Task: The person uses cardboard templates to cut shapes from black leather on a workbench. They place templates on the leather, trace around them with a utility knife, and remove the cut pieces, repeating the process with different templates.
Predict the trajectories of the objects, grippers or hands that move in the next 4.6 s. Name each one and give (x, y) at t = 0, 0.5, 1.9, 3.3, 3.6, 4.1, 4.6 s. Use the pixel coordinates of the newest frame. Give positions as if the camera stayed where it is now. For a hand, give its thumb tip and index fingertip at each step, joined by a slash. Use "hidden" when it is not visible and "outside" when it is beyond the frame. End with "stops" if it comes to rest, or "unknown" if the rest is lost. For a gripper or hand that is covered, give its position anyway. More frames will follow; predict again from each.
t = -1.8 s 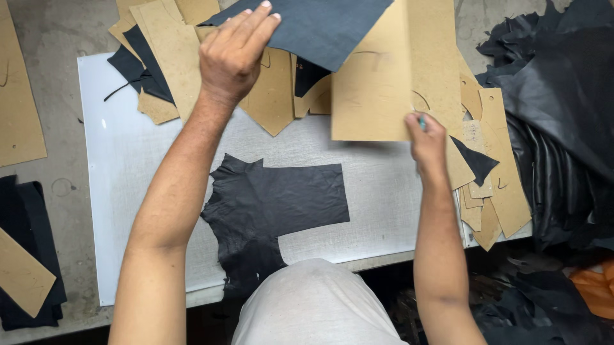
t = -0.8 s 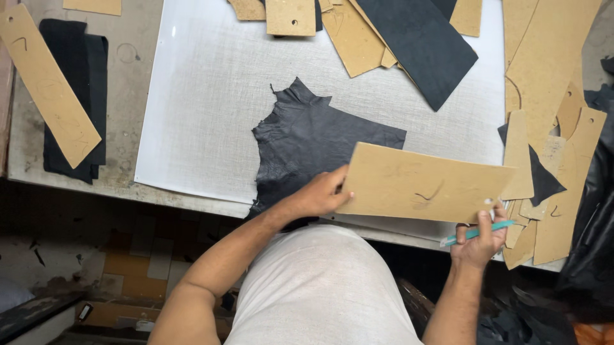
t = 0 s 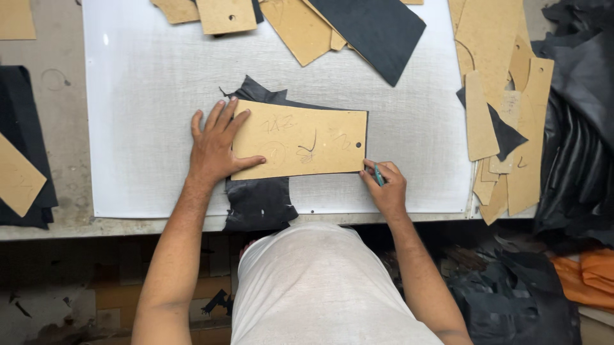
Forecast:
wide tapered cardboard template: (299, 140) (301, 139) (286, 141) (284, 138) (285, 140) (292, 142) (300, 143)
teal utility knife: (378, 175) (381, 176) (231, 78) (219, 83) (231, 93) (373, 115) (227, 185)
left hand: (267, 166)/(247, 114) (268, 165)/(249, 113) (289, 160)/(253, 124) (284, 167)/(248, 128) (290, 166)/(255, 129) (297, 170)/(264, 131) (238, 170)/(273, 134)
right hand: (361, 174)/(365, 161) (363, 171)/(365, 162) (219, 99)/(228, 83) (223, 84)/(212, 84) (228, 99)/(225, 93) (376, 116)/(374, 114) (233, 192)/(226, 183)

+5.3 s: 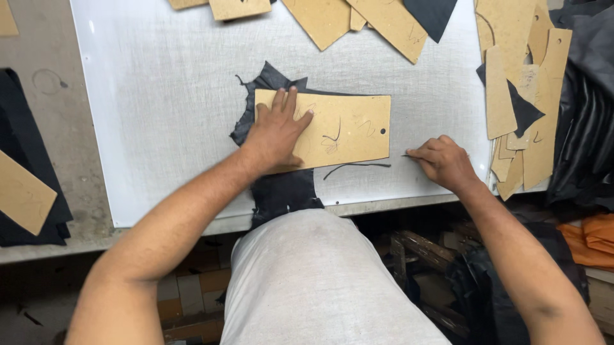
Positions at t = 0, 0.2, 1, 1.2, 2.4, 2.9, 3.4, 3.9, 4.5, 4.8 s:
wide tapered cardboard template: (323, 128) (324, 134) (402, 9) stops
ragged black leather hide: (283, 190) (283, 190) (284, 182) (278, 184) (304, 203) (337, 165) (335, 97) (329, 98) (330, 100) (326, 95)
teal utility knife: (411, 155) (441, 154) (358, 147) (269, 166) (325, 199) (478, 143) (463, 163) (408, 186) (426, 180) (424, 176)
left hand: (292, 164)/(305, 115) (312, 142)/(310, 92) (255, 136)/(239, 122) (251, 125)/(238, 121) (296, 202)/(284, 192) (226, 207)/(238, 187) (282, 114)/(261, 78) (240, 191)/(229, 177) (264, 212)/(251, 199) (291, 207)/(280, 190)
right hand: (415, 159)/(412, 154) (449, 130)/(450, 122) (359, 154)/(354, 141) (277, 170)/(269, 162) (308, 220)/(304, 192) (449, 139)/(449, 118) (451, 149)/(471, 132) (394, 191)/(406, 173) (402, 181)/(406, 170) (404, 175)/(406, 176)

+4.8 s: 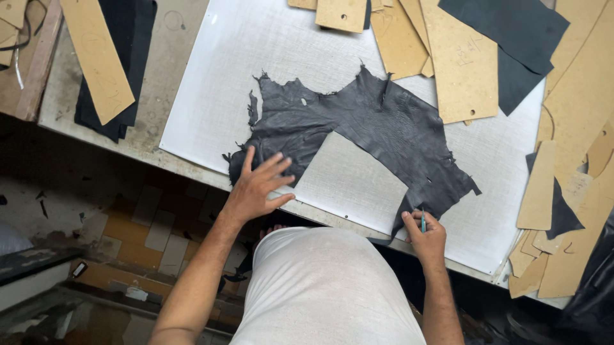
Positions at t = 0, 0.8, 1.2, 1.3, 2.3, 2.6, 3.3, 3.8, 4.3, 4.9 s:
ragged black leather hide: (365, 117) (360, 118) (355, 140) (354, 139) (379, 152) (368, 145) (374, 148) (371, 141) (370, 134) (370, 134)
teal utility knife: (423, 223) (419, 222) (466, 237) (480, 234) (484, 217) (506, 226) (500, 224) (519, 236) outside (499, 256)
long notched cardboard template: (580, 230) (580, 230) (580, 230) (580, 230) (580, 230) (580, 230) (580, 230) (580, 230) outside (522, 224)
left hand: (288, 190)/(286, 170) (221, 168)/(208, 155) (247, 192)/(241, 175) (277, 199)/(273, 178) (388, 157)/(375, 113) (429, 260)/(460, 217) (386, 126)/(376, 79) (419, 248)/(450, 205) (429, 251)/(456, 213) (361, 214)/(355, 203)
right hand: (404, 214)/(406, 218) (399, 214)/(404, 218) (443, 225)/(442, 229) (461, 217)/(461, 223) (465, 201)/(483, 194) (486, 206)/(492, 203) (483, 204)/(485, 200) (501, 220)/(496, 211) (599, 267)/outside (483, 233)/(489, 234)

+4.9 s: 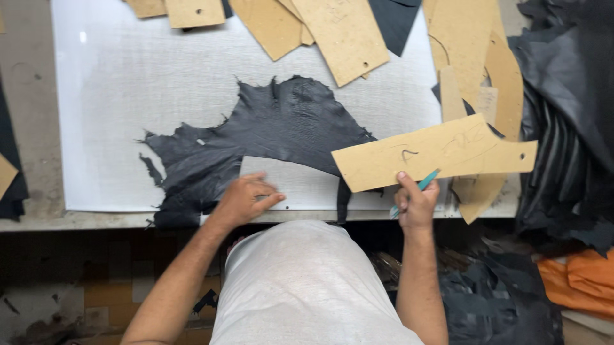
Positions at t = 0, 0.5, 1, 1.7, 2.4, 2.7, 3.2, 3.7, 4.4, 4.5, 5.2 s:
ragged black leather hide: (271, 129) (271, 129) (271, 129) (280, 104) (279, 104) (279, 104) (271, 104) (271, 101) (268, 103) (268, 104) (278, 100)
teal utility knife: (416, 192) (413, 179) (399, 194) (412, 158) (406, 160) (406, 160) (412, 136) stops
long notched cardboard template: (432, 153) (316, 143) (297, 149) (296, 138) (302, 134) (302, 134) (312, 138) (309, 135) (309, 135) (310, 135) (301, 133)
left hand: (288, 200)/(282, 190) (239, 152)/(220, 124) (240, 162)/(223, 129) (248, 160)/(228, 129) (251, 158)/(232, 129) (248, 160)/(235, 130) (231, 136)/(213, 121) (218, 114)/(213, 120) (214, 101)/(209, 107) (213, 102)/(209, 106) (237, 157)/(228, 124)
right hand: (402, 175)/(408, 174) (389, 161)/(404, 148) (378, 179)/(383, 170) (397, 153)/(405, 142) (384, 154)/(393, 147) (385, 155)/(395, 148) (368, 119)/(375, 98) (245, 154)/(237, 132) (243, 158)/(235, 132) (243, 157)/(235, 131) (383, 161)/(383, 154)

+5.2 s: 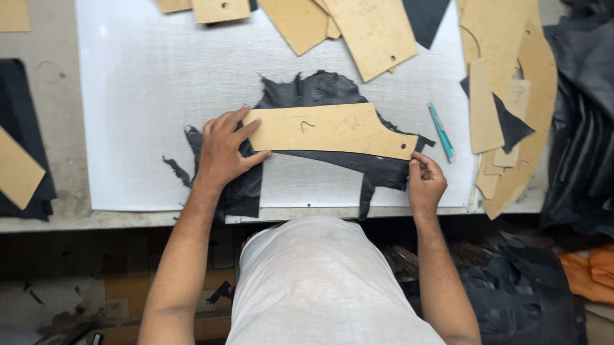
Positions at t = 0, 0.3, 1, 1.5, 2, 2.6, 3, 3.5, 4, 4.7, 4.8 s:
teal utility knife: (441, 132) (441, 132) (441, 132) (441, 132) (449, 138) (433, 165) (434, 166) (434, 165) (431, 169) (425, 167) (424, 168)
long notched cardboard template: (328, 130) (329, 128) (324, 135) (327, 132) (332, 132) (334, 129) (337, 127) (339, 122) (336, 131) stops
left hand: (267, 156)/(258, 123) (271, 154)/(262, 124) (371, 162)/(371, 127) (372, 157)/(374, 123) (380, 156)/(382, 122) (270, 152)/(267, 123) (266, 149)/(257, 114) (266, 137)/(260, 108) (272, 151)/(259, 118) (271, 154)/(259, 125) (272, 154)/(260, 126)
right hand: (413, 158)/(413, 152) (414, 163)/(416, 156) (371, 115)/(382, 114) (385, 86)/(391, 91) (450, 149)/(455, 137) (412, 159)/(422, 149) stops

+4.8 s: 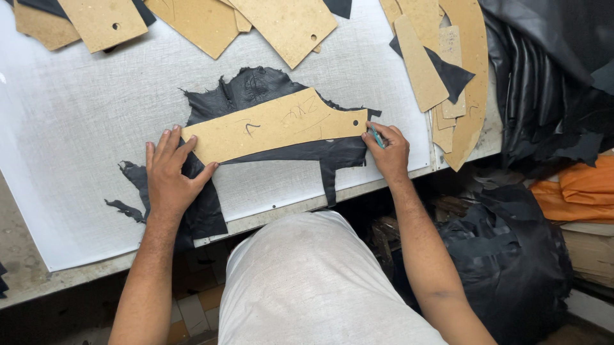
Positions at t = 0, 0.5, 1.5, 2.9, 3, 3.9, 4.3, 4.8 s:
teal utility knife: (376, 138) (376, 137) (225, 107) (395, 110) (390, 117) (383, 128) (291, 168) (203, 166)
left hand: (217, 166)/(195, 141) (218, 167)/(195, 141) (264, 182)/(246, 144) (277, 178)/(256, 140) (300, 175)/(281, 140) (337, 141)/(344, 127) (192, 156)/(203, 137) (201, 134)/(219, 116)
right hand: (363, 135)/(368, 123) (364, 137)/(368, 125) (232, 116)/(220, 111) (395, 112)/(391, 106) (384, 121)/(383, 108) (385, 135)/(385, 131) (283, 173)/(277, 163) (206, 172)/(197, 165)

